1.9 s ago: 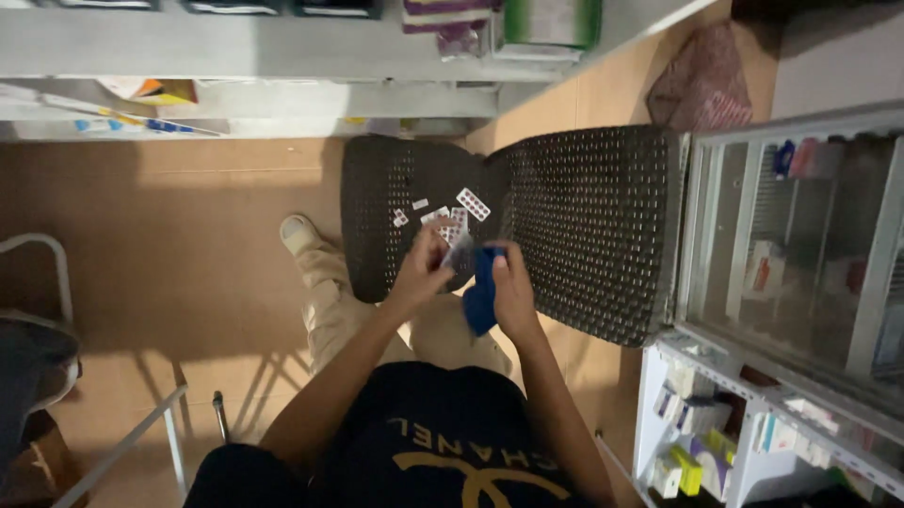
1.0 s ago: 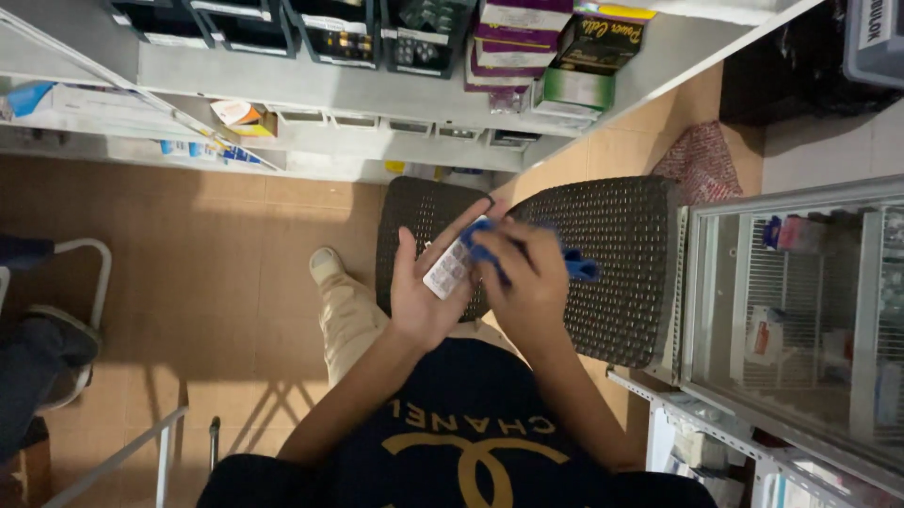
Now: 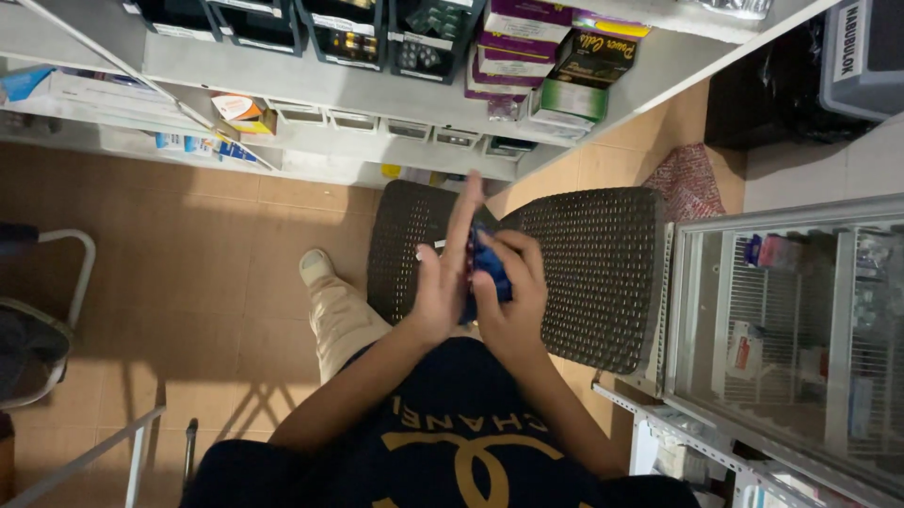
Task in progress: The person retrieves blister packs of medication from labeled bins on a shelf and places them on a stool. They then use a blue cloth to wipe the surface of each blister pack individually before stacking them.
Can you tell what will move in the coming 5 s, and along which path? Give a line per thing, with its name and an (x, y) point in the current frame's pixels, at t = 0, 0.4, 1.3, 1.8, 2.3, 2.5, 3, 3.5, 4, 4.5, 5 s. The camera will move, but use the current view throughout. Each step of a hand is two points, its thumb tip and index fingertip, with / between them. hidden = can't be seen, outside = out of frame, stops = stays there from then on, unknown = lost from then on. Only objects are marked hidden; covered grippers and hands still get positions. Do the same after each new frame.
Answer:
blue cloth: (487, 272) (481, 317) (492, 293) (503, 285) (487, 293) (511, 260) (491, 289) (487, 303) (528, 275) stops
blister pack of red pills: (470, 251) (484, 235) (474, 230) (480, 226) (470, 223) (467, 221) (460, 216) (477, 224) (487, 241) (496, 242) (507, 235)
left hand: (412, 246)/(479, 186) (483, 235)/(466, 178) (439, 214)/(495, 180) (452, 212)/(509, 186) (452, 214)/(487, 169) (474, 242)/(507, 211) (438, 208)/(474, 158) (457, 217)/(485, 177) (465, 224)/(502, 195) (466, 223)/(517, 205) (471, 229)/(522, 191)
right hand: (476, 271)/(485, 238) (479, 278)/(476, 251) (471, 288)/(467, 267) (479, 266)/(486, 253) (473, 270)/(482, 262) (502, 224)/(515, 217) (479, 288)/(473, 258) (468, 301)/(461, 276) (510, 269)/(520, 257) (501, 264)/(520, 257) (501, 262)/(514, 255)

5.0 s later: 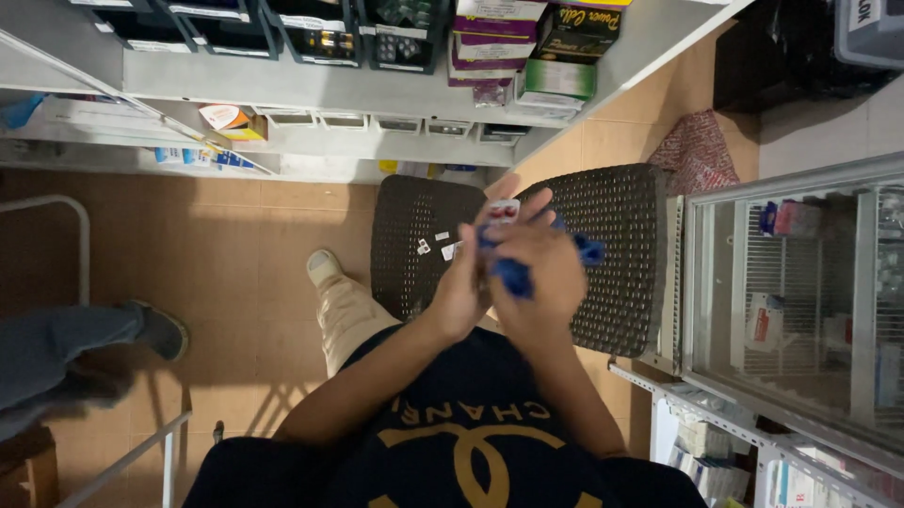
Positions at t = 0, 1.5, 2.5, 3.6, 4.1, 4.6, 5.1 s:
blue cloth: (518, 268) (502, 249) (469, 254) (578, 229) (751, 65) (700, 92) (560, 299)
blister pack of red pills: (497, 226) (476, 218) (436, 199) (514, 179) outside outside hidden
left hand: (459, 223)/(512, 179) (447, 205)/(489, 159) (422, 189)/(452, 136) (488, 147)/(504, 122) (600, 128)/(591, 49) (602, 133)/(613, 79) (540, 257)/(541, 241)
right hand: (492, 254)/(504, 248) (487, 235)/(499, 221) (455, 221)/(476, 210) (533, 219)/(542, 216) (708, 46)/(733, 6) (684, 55)/(707, 7) (542, 262)/(554, 242)

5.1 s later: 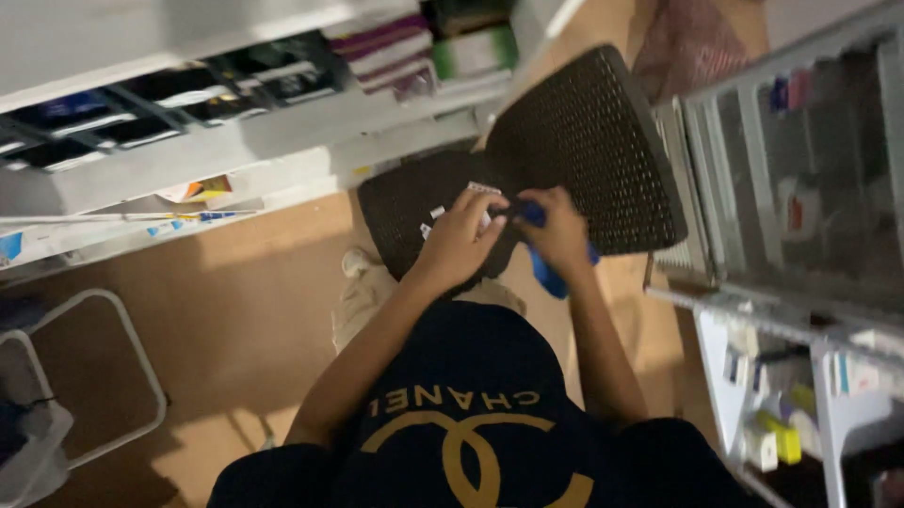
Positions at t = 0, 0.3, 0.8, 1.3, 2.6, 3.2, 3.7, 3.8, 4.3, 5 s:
blue cloth: (544, 254) (495, 295) (498, 281) (482, 279) (455, 316) (430, 297) (434, 297) (423, 311) (433, 331) (445, 304)
blister pack of red pills: (469, 222) (469, 222) (469, 222) (468, 217) (391, 341) (382, 309) (393, 314) (381, 310) (364, 291) (364, 294)
blister pack of red pills: (457, 228) (457, 228) (457, 228) (460, 218) (358, 319) (349, 323) (338, 326) (325, 321) (304, 317) (309, 311)
left hand: (500, 221)/(498, 203) (451, 272)/(446, 259) (431, 304)/(430, 305) (431, 285)/(433, 286) (423, 293)/(426, 249) (410, 290)/(407, 229) (402, 286)/(407, 229) (396, 283)/(401, 223) (379, 283)/(391, 219) (359, 269)/(388, 215)
right hand: (515, 220)/(523, 195) (475, 268)/(484, 243) (458, 263)/(459, 242) (470, 247)/(479, 233) (435, 309)/(440, 287) (413, 298)/(429, 267) (421, 281)/(412, 254) (412, 291)/(406, 268) (411, 295)/(413, 283) (434, 326)/(388, 301)

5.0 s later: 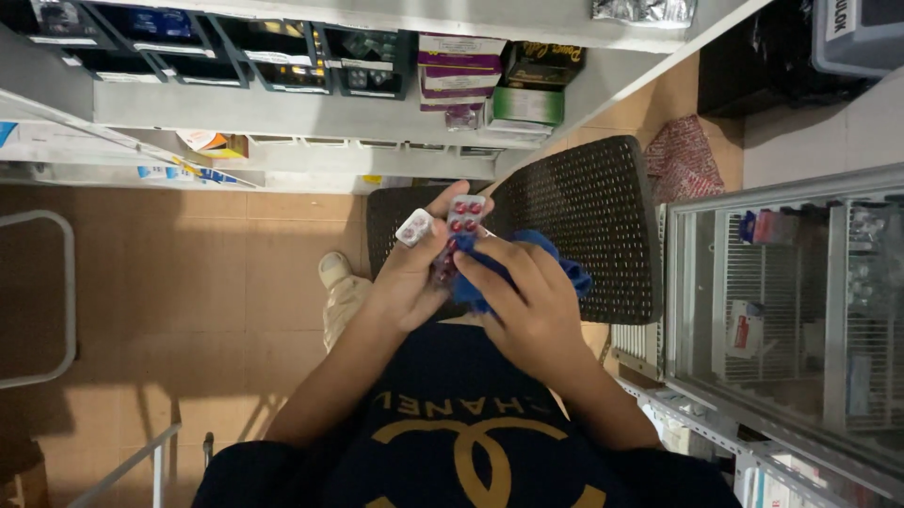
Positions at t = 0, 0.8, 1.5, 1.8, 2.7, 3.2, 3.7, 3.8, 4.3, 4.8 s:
blue cloth: (516, 271) (523, 260) (486, 294) (509, 276) (475, 275) (489, 264) (480, 280) (497, 270) (495, 264) (500, 262)
blister pack of red pills: (462, 233) (454, 226) (467, 232) (459, 231) (461, 227) (452, 232) (460, 231) (461, 233) (469, 235) (478, 242)
blister pack of red pills: (417, 230) (407, 228) (422, 237) (410, 234) (416, 233) (408, 235) (412, 238) (416, 238) (423, 239) (437, 239)
left hand: (436, 224)/(464, 188) (422, 207)/(444, 177) (445, 223)/(467, 189) (431, 226)/(455, 189) (439, 223)/(457, 187) (438, 222)/(450, 188) (443, 226)/(458, 190) (440, 226)/(461, 191) (451, 226)/(469, 196) (468, 230)/(485, 202)
right hand: (493, 293)/(468, 252) (487, 295)/(462, 260) (471, 298)/(463, 270) (492, 274)/(485, 247) (463, 271)/(474, 240) (479, 255)/(497, 227) (474, 274)/(475, 244) (483, 259)/(490, 235) (480, 246)/(489, 224) (487, 239)/(502, 217)

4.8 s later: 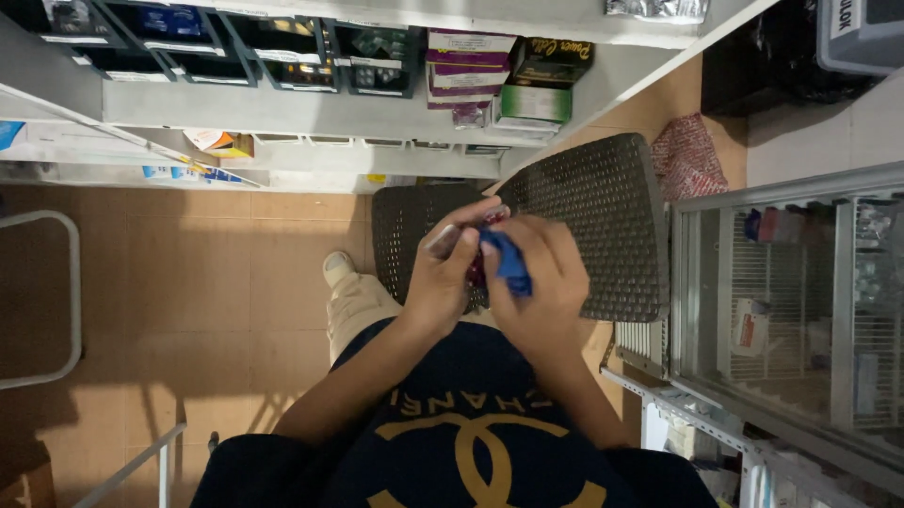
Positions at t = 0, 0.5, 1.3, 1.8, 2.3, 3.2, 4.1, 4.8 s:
blue cloth: (507, 264) (497, 265) (496, 303) (487, 242) (489, 247) (667, 94) (609, 77) (493, 188)
blister pack of red pills: (484, 244) (475, 235) (471, 227) (467, 217) (469, 240) outside hidden hidden
blister pack of red pills: (444, 241) (429, 236) (427, 223) (433, 222) (439, 220) (453, 130) (465, 166) hidden
left hand: (475, 232)/(491, 205) (462, 219)/(478, 191) (469, 212)/(465, 169) (452, 199)/(481, 164) (456, 198)/(492, 172) (462, 89)/(486, 101) (479, 127)/(496, 144) (451, 140)/(514, 103)
right hand: (494, 241)/(509, 220) (490, 245)/(500, 222) (483, 265)/(494, 248) (481, 248)/(488, 209) (485, 244)/(495, 220) (684, 48)/(717, 1) outside (478, 216)/(503, 173)

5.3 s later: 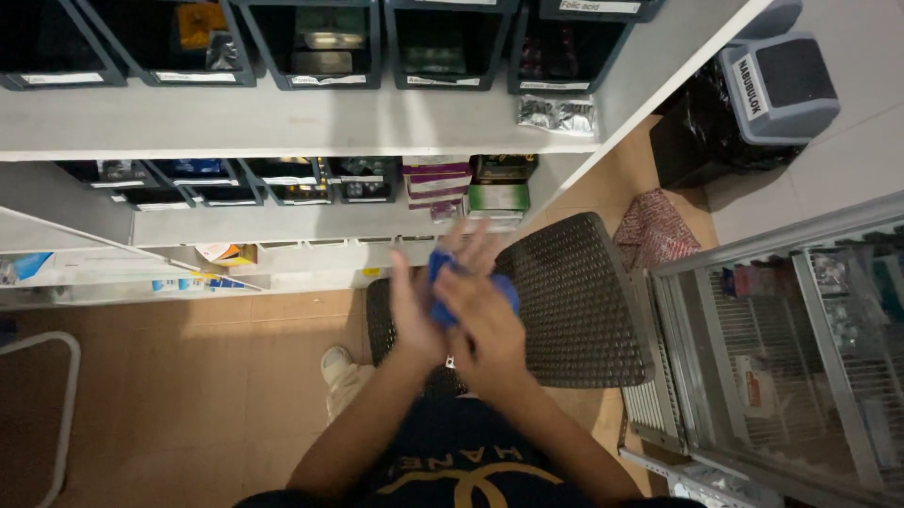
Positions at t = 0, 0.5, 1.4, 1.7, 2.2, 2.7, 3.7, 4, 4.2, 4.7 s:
blue cloth: (463, 289) (447, 327) (482, 331) (473, 326) (468, 346) (467, 330) (482, 332) (475, 348) (463, 363) (477, 345)
blister pack of red pills: hidden hidden (416, 258) (436, 264) (422, 272) (426, 275) (439, 297) (432, 291) (429, 289) (438, 293)
left hand: (393, 249)/(468, 219) (363, 259)/(430, 208) (427, 247)/(429, 203) (414, 254)/(434, 204) (384, 253)/(420, 220) (394, 258)/(433, 210) (410, 264)/(443, 257) (405, 265)/(440, 255) (399, 267)/(443, 253) (394, 268)/(453, 268)
right hand: (461, 316)/(450, 281) (430, 334)/(449, 280) (469, 321)/(479, 300) (460, 313)/(463, 286) (445, 332)/(454, 311) (449, 305)/(462, 292) (470, 324)/(469, 292) (466, 333)/(461, 311) (450, 352)/(446, 333) (456, 336)/(453, 321)

